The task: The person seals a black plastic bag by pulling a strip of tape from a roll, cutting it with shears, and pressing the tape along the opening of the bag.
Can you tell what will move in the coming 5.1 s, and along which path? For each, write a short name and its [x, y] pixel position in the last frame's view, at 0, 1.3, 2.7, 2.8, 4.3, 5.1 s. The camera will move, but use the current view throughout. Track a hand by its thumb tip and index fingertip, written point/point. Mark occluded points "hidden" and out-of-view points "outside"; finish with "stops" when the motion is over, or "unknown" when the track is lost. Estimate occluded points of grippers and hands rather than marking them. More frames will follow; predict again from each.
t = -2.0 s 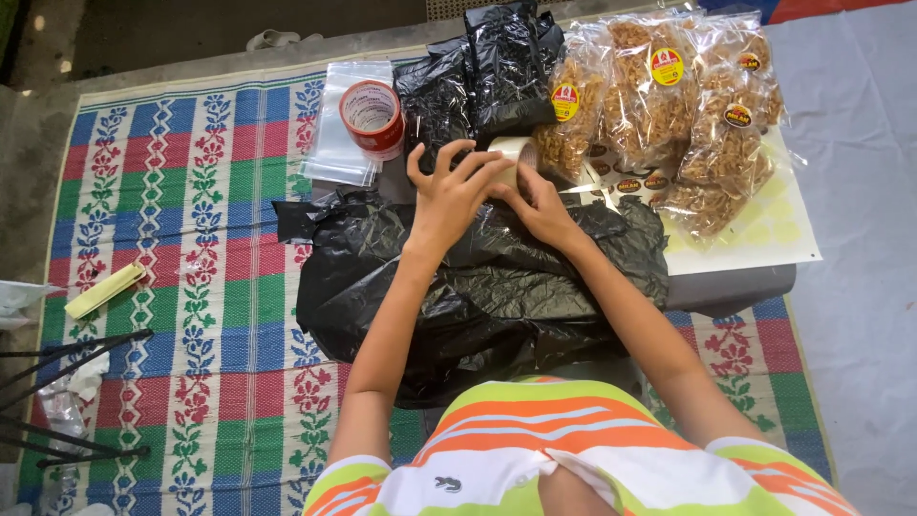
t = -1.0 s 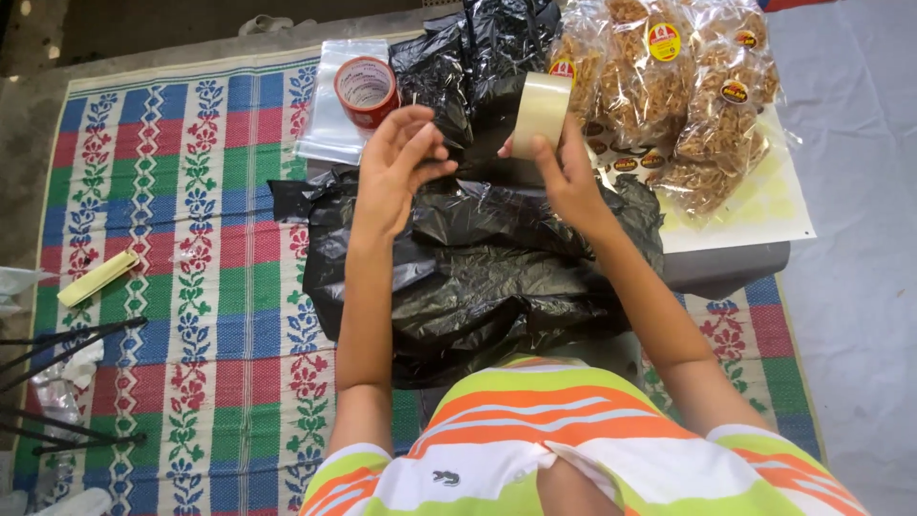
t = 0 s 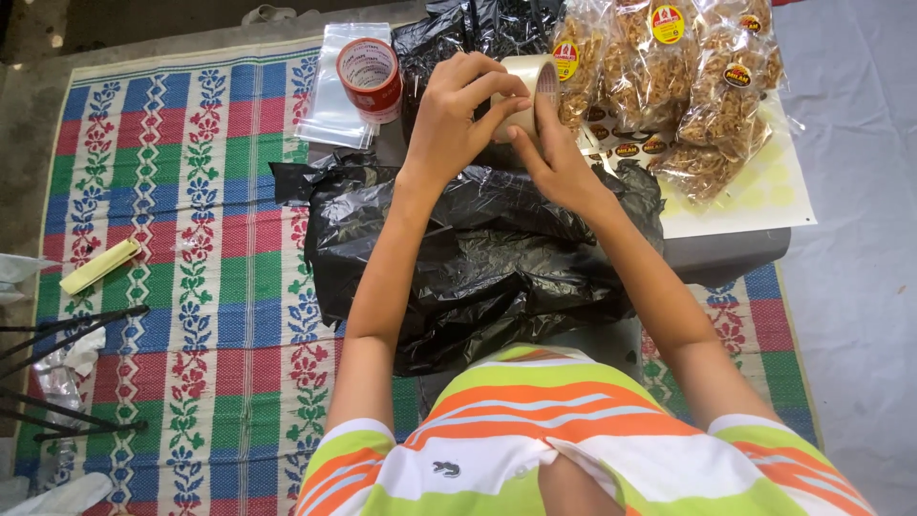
clear packing tape roll: [527, 95] [526, 114] [533, 147] [536, 139] [529, 86] [535, 109]
left hand: [525, 96]/[518, 95] [491, 121]/[497, 112] unknown
right hand: [510, 126]/[507, 87] [520, 118]/[514, 103] [465, 205]/[510, 155] [484, 178]/[522, 131] [498, 114]/[510, 82] [513, 127]/[529, 135]

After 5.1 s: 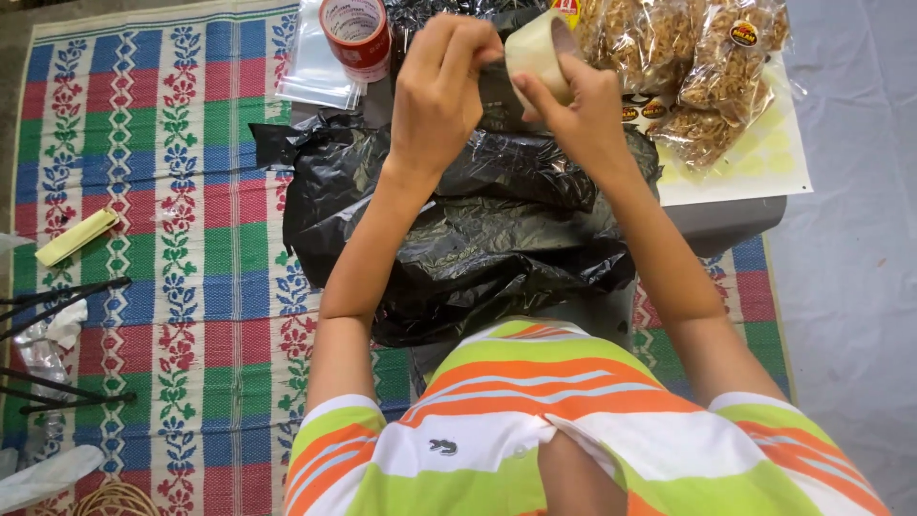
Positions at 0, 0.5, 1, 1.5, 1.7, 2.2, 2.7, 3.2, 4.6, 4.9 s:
clear packing tape roll: [542, 59] [515, 88] [508, 91] [518, 96] [518, 99] [506, 101] [496, 110] [492, 115] [492, 110] [485, 110]
black-handled scissors: [601, 117] [601, 117] [601, 117] [600, 110] [603, 117] [597, 123] [588, 123] [589, 125] [562, 101] [567, 82]
left hand: [475, 38]/[491, 48] [508, 19]/[507, 25] [494, 50]/[506, 40] [518, 34]/[522, 33] [523, 35]/[527, 30] [499, 30]/[510, 30] [488, 45]/[502, 42] [477, 47]/[496, 46] [488, 37]/[494, 42] [488, 36]/[490, 41]
right hand: [516, 80]/[532, 91] [512, 94]/[509, 83] [582, 130]/[587, 112] [614, 130]/[613, 123] [640, 143]/[605, 119] [640, 121]/[616, 114] [621, 125]/[610, 121] [641, 125]/[629, 134] [600, 74]/[602, 67] [590, 67]/[598, 61]

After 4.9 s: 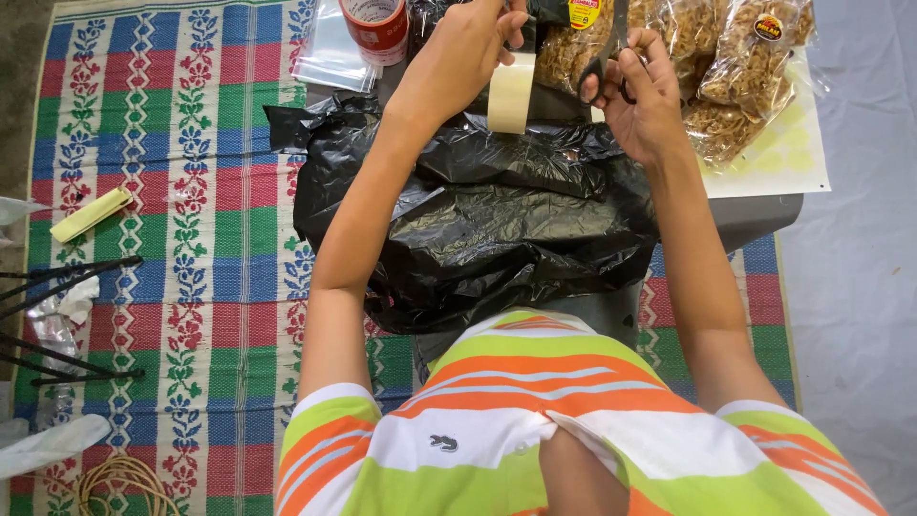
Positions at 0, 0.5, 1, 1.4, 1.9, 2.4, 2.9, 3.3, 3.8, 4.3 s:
black-handled scissors: [613, 52] [590, 60] [591, 82] [612, 72] [621, 55] [598, 75] [562, 71] [564, 64] [581, 78] [585, 113]
strip of clear tape: hidden hidden hidden hidden hidden hidden hidden hidden [538, 78] [555, 94]
left hand: [517, 16]/[519, 21] [518, 14]/[520, 20] [516, 15]/[527, 17] [518, 17]/[524, 23] [511, 6]/[519, 16] [512, 14]/[518, 10] [523, 27]/[529, 17] outside [545, 74]/[543, 74] [545, 83]/[546, 89]
right hand: [620, 53]/[627, 48] [611, 95]/[597, 52] [601, 94]/[605, 102] [611, 89]/[626, 89] [648, 53]/[626, 59] [599, 135]/[606, 70] [586, 97]/[568, 52] [590, 84]/[569, 53] [600, 99]/[586, 62] [586, 79]/[566, 90]

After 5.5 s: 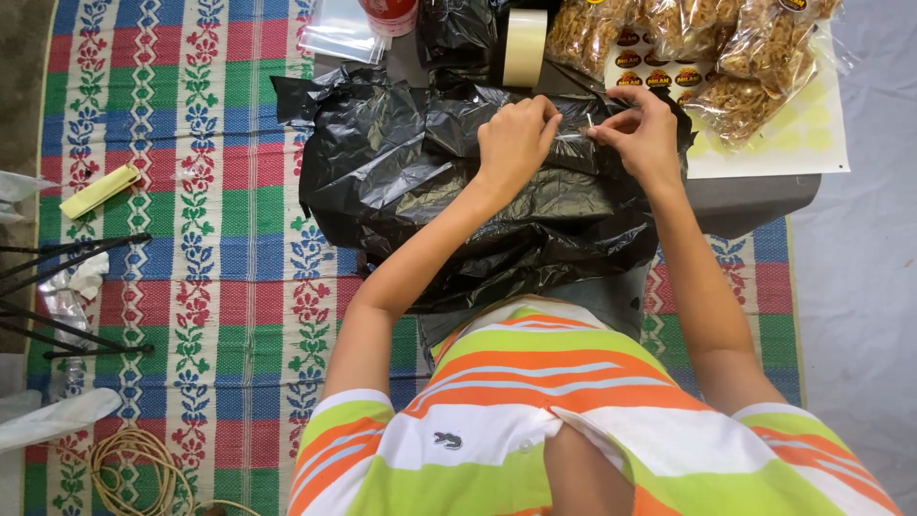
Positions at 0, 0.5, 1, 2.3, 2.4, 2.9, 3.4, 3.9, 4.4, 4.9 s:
small black plastic-wrapped parcel: [521, 132] [521, 129] [522, 130] [520, 133] [520, 133] [511, 138] [501, 139] [502, 141] [511, 144] [512, 144]
strip of clear tape: [570, 130] [569, 122] [567, 116] [555, 117] [555, 117] hidden hidden hidden hidden hidden
left hand: [559, 115]/[546, 121] [552, 113]/[544, 109] [555, 123]/[558, 119] [533, 62]/[520, 20] [524, 62]/[501, 29] [489, 120]/[485, 118] [447, 113]/[439, 124] [458, 119]/[457, 110] [452, 123]/[457, 124] [457, 142]/[447, 102]
right hand: [588, 131]/[604, 95] [590, 122]/[601, 97] [577, 133]/[572, 117] [599, 93]/[592, 72] [605, 103]/[607, 88] [556, 141]/[535, 122] [509, 150]/[505, 122] [534, 145]/[513, 121] [479, 149]/[471, 118] [481, 146]/[468, 118]

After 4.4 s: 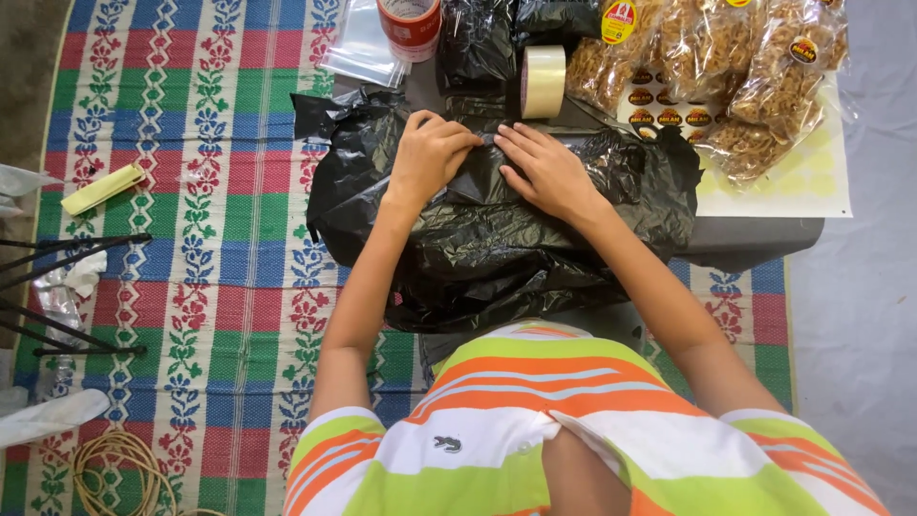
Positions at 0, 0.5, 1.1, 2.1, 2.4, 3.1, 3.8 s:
left hand: [472, 142]/[478, 143] [477, 161]/[469, 121] [454, 148]/[467, 147] [468, 138]/[444, 141] [481, 160]/[465, 156] [473, 143]/[477, 100] [474, 136]/[471, 132]
right hand: [499, 169]/[492, 138] [501, 166]/[490, 138] [504, 160]/[495, 138] [515, 144]/[510, 121] [516, 141]/[512, 120] [512, 148]/[497, 125] [511, 138]/[507, 127]

